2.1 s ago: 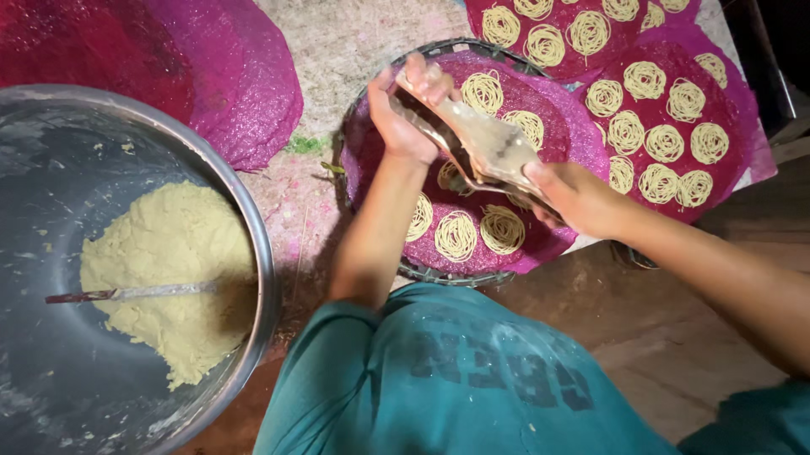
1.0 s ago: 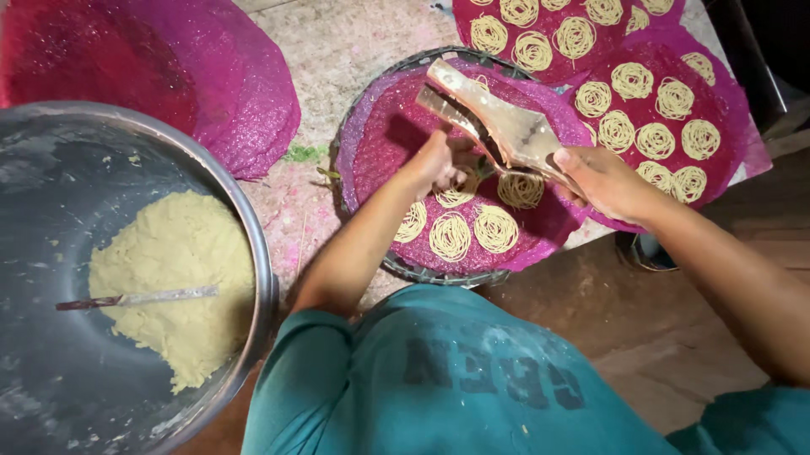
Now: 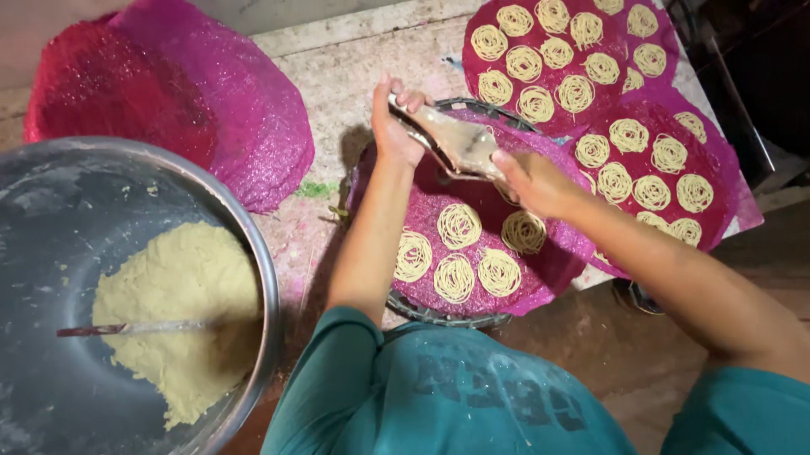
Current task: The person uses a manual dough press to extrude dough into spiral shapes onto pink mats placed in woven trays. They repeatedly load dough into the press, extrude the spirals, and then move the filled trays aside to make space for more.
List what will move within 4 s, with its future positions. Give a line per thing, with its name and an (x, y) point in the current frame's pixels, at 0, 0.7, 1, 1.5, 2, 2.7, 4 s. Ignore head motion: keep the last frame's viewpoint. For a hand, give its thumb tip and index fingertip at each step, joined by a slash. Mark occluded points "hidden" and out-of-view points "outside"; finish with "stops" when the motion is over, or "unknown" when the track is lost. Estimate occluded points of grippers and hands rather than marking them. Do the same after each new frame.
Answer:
wooden dough press: (458, 144) (478, 132) (459, 140) (484, 136) (527, 99) (394, 412) outside
dough-smeared knife: (137, 329) (137, 329) (137, 329) (137, 329) (137, 329) (137, 329) (117, 344)
left hand: (385, 82)/(396, 98) (400, 77)/(405, 93) (386, 78)/(391, 95) (413, 99)/(452, 106) (453, 125)/(456, 122) (354, 318)/(369, 283) (30, 290)/(22, 284)
right hand: (501, 152)/(512, 189) (513, 134)/(531, 168) (498, 145)/(511, 181) (530, 147)/(543, 185) (566, 132)/(549, 157) outside/(429, 352) (166, 338)/(156, 325)

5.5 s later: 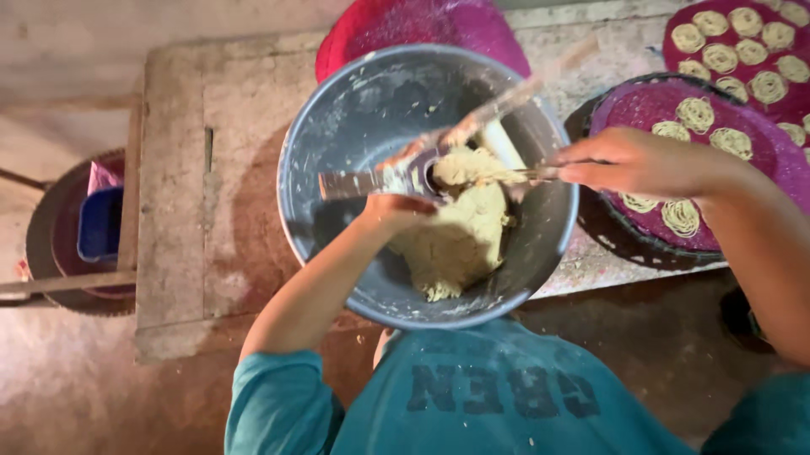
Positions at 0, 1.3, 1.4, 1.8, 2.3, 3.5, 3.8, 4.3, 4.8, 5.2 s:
wooden dough press: (424, 167) (385, 89) (381, 84) (386, 99) (426, 150) (412, 158) (411, 152) (389, 137) (380, 131) (381, 122)
dough-smeared knife: (532, 172) (441, 161) (444, 155) (447, 153) (505, 140) (514, 153) (527, 145) (437, 127) (440, 169) (508, 80)
small lump of yellow dough: (466, 167) (405, 102) (402, 95) (408, 117) (442, 153) (428, 164) (426, 158) (399, 146) (392, 146) (351, 132)
left hand: (448, 192)/(437, 140) (410, 117)/(404, 63) (411, 113)/(403, 55) (413, 118)/(381, 47) (448, 186)/(452, 149) (440, 179)/(443, 147) (437, 181)/(432, 122) (411, 154)/(394, 113) (396, 155)/(381, 117) (376, 164)/(380, 152)
right hand: (566, 175)/(547, 166) (473, 195)/(463, 168) (487, 190)/(477, 167) (475, 179)/(468, 160) (479, 175)/(475, 166) (475, 178)/(466, 165) (492, 172)/(482, 155) (485, 169)/(471, 138) (453, 189)/(445, 171) (528, 107)/(518, 86)

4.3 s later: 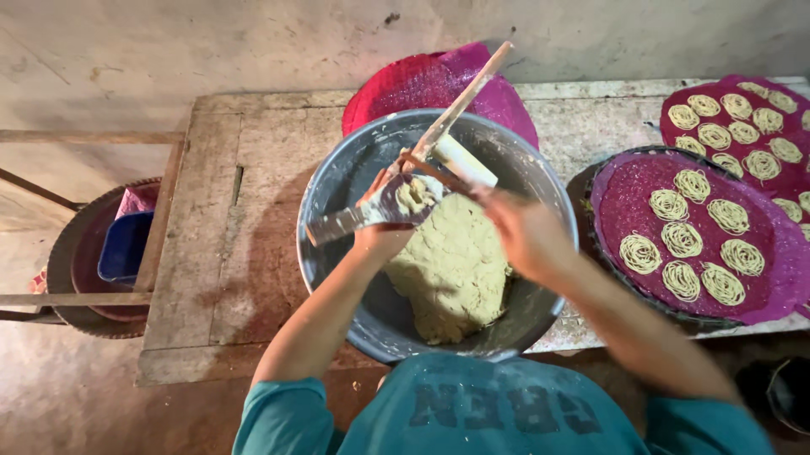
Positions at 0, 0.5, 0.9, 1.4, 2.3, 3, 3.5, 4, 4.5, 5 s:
wooden dough press: (405, 187) (398, 182) (400, 173) (400, 174) (399, 164) (673, 272) (778, 221) outside outside outside
dough-smeared knife: (449, 181) (452, 218) (516, 143) (487, 157) (470, 231) stops
dark round woven tray: (686, 234) (686, 234) (686, 234) (686, 234) (686, 234) (686, 234) (686, 234) (655, 240) (688, 239) (699, 237)
red mesh mat with dough spirals: (687, 234) (687, 234) (687, 234) (687, 234) (687, 234) (687, 234) (687, 234) (655, 245) (688, 245) (698, 243)
small lump of yellow dough: (414, 196) (408, 195) (372, 180) (373, 182) (374, 179) hidden hidden hidden hidden hidden
left hand: (425, 204)/(411, 166) (411, 203)/(399, 169) (393, 210)/(397, 200) (400, 216)/(409, 201) (408, 210)/(408, 207) (639, 290)/(644, 271) (736, 235)/(743, 197) (581, 218)/(564, 208) (630, 273)/(657, 254) (646, 286)/(659, 277)
right hand: (491, 221)/(480, 192) (462, 238)/(455, 221) (534, 168)/(524, 149) (490, 165)/(485, 157) (481, 203)/(479, 169) (772, 299)/(806, 277) outside/(762, 252) outside outside/(785, 272) outside/(794, 284)

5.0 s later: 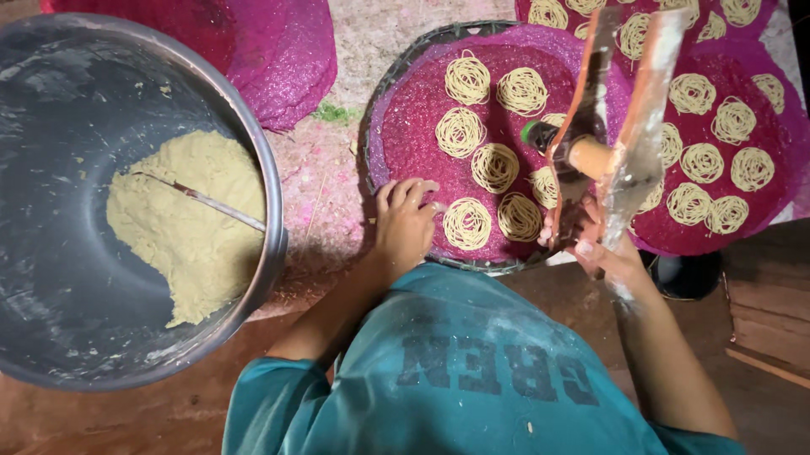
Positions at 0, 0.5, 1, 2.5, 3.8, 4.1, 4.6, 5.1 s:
wooden dough press: (601, 154) (486, 196) (475, 162) (488, 123) (433, 89) (412, 78) (410, 72) (428, 56)
left hand: (431, 220)/(442, 208) (381, 126)/(431, 75) (362, 95)/(383, 89) (395, 69)/(435, 74) (319, 47)/(345, 45) (305, 28)/(325, 28) (303, 19)/(323, 23) (323, 26)/(372, 17)
right hand: (584, 246)/(578, 191) (554, 212)/(505, 232) (539, 183)/(529, 227) (546, 157)/(538, 177) (483, 89)/(500, 134) (468, 87)/(488, 128) (463, 81)/(482, 122) (484, 67)/(498, 100)

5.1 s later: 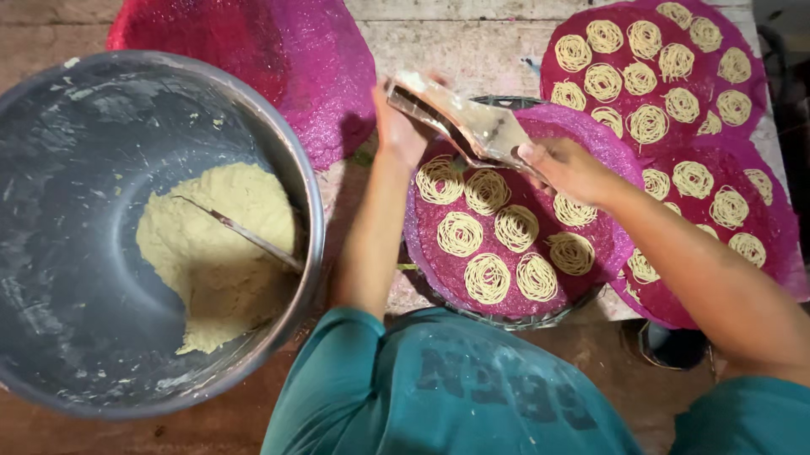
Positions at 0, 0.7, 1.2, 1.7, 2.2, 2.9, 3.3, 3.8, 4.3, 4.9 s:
wooden dough press: (471, 129) (541, 104) (639, 143) (662, 176) (673, 201) (373, 123) (293, 130) (309, 146) stops
dark round woven tray: (513, 212) (520, 216) (522, 211) (513, 210) (513, 209) (491, 206) (491, 206) (491, 206) (498, 210) (498, 215)
red mesh mat with dough spirals: (513, 216) (521, 219) (522, 215) (516, 214) (516, 213) (495, 208) stops
bright pink mesh mat: (616, 158) (616, 158) (616, 158) (616, 158) (616, 158) (616, 158) (616, 158) (616, 158) (616, 170) (686, 161)
left hand: (384, 87)/(428, 88) (438, 155)/(445, 152) (451, 145)/(446, 149) (451, 156)/(458, 155) (460, 158)/(469, 163) (376, 295)/(375, 286) (307, 316)/(317, 305) (316, 306)/(328, 295) (408, 223)/(398, 200) (407, 231)/(389, 209)
right hand: (520, 148)/(527, 177) (578, 152)/(547, 168) (660, 210)/(605, 210) (678, 238)/(614, 215) (684, 262)/(619, 238) (392, 179)/(394, 195) (289, 184)/(318, 168) (507, 195)/(513, 186) (632, 181)/(644, 180) (802, 130)/(807, 138)

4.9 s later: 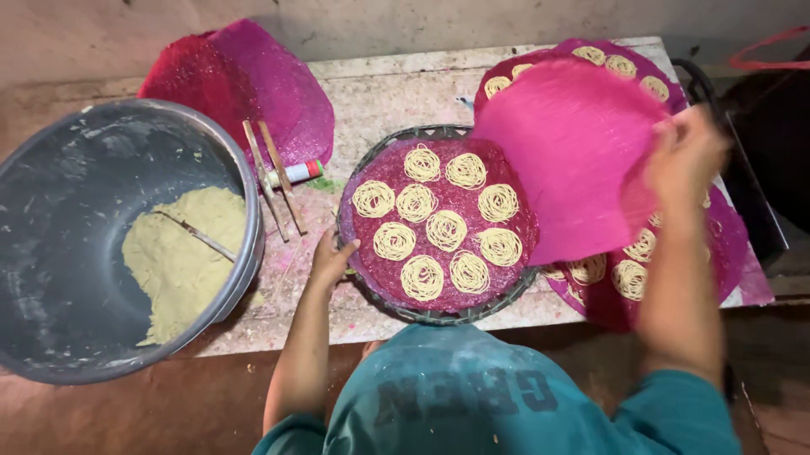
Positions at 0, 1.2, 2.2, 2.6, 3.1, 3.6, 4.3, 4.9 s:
wooden dough press: (276, 178) (276, 178) (273, 163) (279, 122) (347, 206) (365, 215) (383, 213) (385, 205)
dark round woven tray: (439, 225) (418, 210) stops
bright pink mesh mat: (570, 158) (429, 215) (414, 206) stops
left hand: (358, 242)/(344, 224) (303, 275)/(298, 265) (285, 276)/(288, 263) (283, 268)/(287, 248) (281, 146)/(320, 121) (303, 152)/(313, 166) (327, 158)/(332, 173) (322, 141)/(330, 158)
right hand: (665, 127)/(669, 132) (528, 166)/(535, 167) (279, 208)/(287, 175) (279, 153)/(295, 150) (394, 236)/(389, 274) (402, 236)/(416, 274) (420, 224)/(438, 254) (423, 216)/(438, 229)

